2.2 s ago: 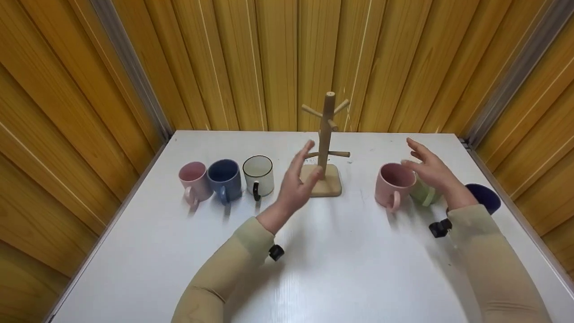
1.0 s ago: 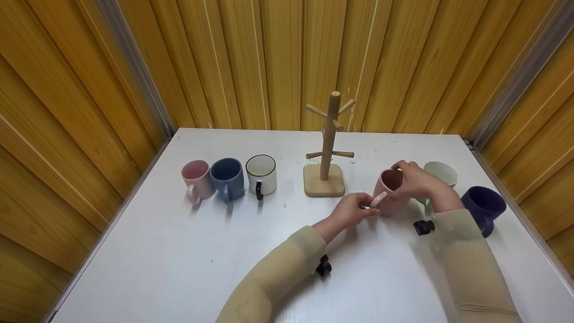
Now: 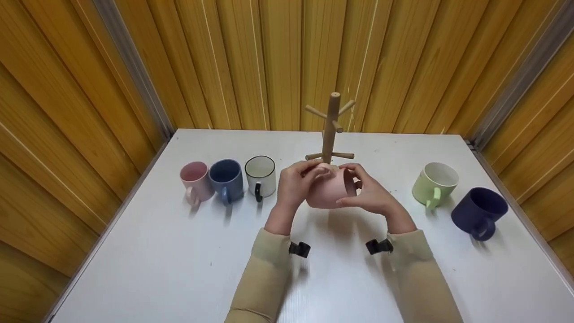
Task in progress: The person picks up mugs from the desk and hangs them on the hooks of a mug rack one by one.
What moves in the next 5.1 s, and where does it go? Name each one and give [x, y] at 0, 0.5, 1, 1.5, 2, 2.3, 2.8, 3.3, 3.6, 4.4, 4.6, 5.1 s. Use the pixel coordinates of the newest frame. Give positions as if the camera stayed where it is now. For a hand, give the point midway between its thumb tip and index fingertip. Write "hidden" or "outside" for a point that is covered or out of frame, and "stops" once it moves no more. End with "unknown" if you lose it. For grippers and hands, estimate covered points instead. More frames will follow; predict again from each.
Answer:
pink mug: [329, 187] [319, 178] [319, 179] [319, 180] [321, 180] [322, 181] [303, 166] stops
left hand: [327, 167] [302, 170] [304, 174] [304, 175] [308, 173] [311, 166] [316, 156] [315, 152] [315, 149] [332, 156] [337, 165] [341, 167]
right hand: [343, 187] [331, 175] [333, 177] [332, 178] [344, 171] [355, 155] [349, 159] [346, 167] [340, 171] [336, 173] [340, 175] [400, 171]

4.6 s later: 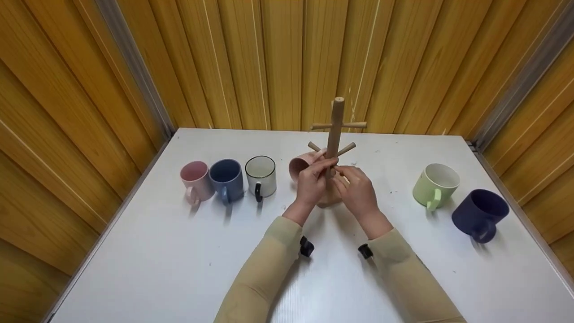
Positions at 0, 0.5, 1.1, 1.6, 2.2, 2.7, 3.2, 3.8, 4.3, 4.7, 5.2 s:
light green ribbed mug: [436, 187] [436, 187] [429, 188] [426, 186] [378, 195] [355, 195] [343, 190] [338, 187] [336, 187] [334, 188] [331, 188]
left hand: [337, 166] [341, 168] [342, 168] [342, 168] [340, 169] [337, 183] [338, 194] [332, 189] [332, 191] [329, 193] [322, 187]
right hand: [340, 176] [400, 172] [440, 181] [435, 182] [393, 191] [370, 189] [359, 179] [353, 181] [351, 181] [351, 183] [348, 186]

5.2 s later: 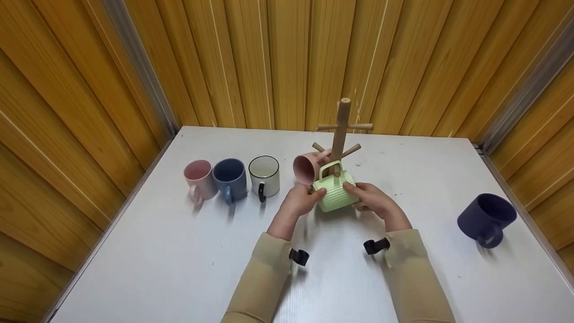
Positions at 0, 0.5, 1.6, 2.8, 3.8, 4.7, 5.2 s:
light green ribbed mug: [335, 190] [314, 168] stops
dark navy mug: [487, 219] [487, 219] [487, 219] [487, 219] [487, 219] [481, 220] [461, 219]
left hand: [326, 189] [340, 176] [334, 171] [341, 163] [353, 175] stops
right hand: [352, 187] [367, 158] [363, 161] [349, 177] [461, 190] [499, 215] unknown

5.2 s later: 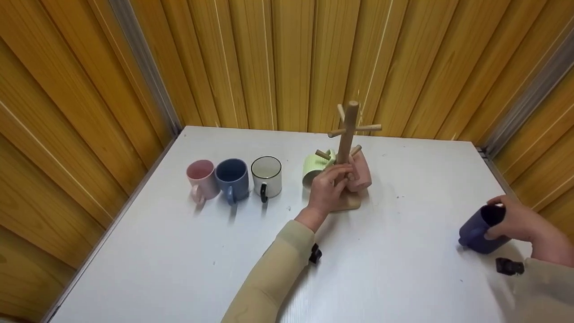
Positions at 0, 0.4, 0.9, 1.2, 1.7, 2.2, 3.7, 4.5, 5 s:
dark navy mug: [463, 221] [443, 220] [393, 209] [374, 202] [357, 194] [350, 193] stops
white mug with black rim and handle: [266, 177] [266, 177] [266, 177] [266, 177] [266, 177] [266, 177] [266, 175] [275, 181] [302, 197]
left hand: [354, 177] [355, 176] [359, 194] [366, 208] [352, 199] [344, 198] [268, 194] [271, 177] [300, 191]

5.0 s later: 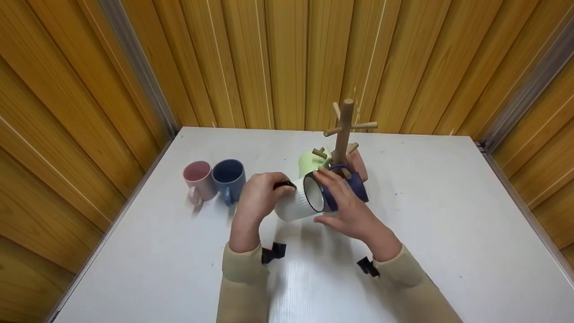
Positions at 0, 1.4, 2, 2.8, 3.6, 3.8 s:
white mug with black rim and handle: [299, 197] [325, 158] [330, 158] [337, 161] [328, 159] [328, 159]
left hand: [297, 191] [309, 162] [309, 161] [336, 133] [330, 129] [329, 126]
right hand: [320, 201] [340, 158] [342, 157] [360, 143] [366, 134] [366, 138]

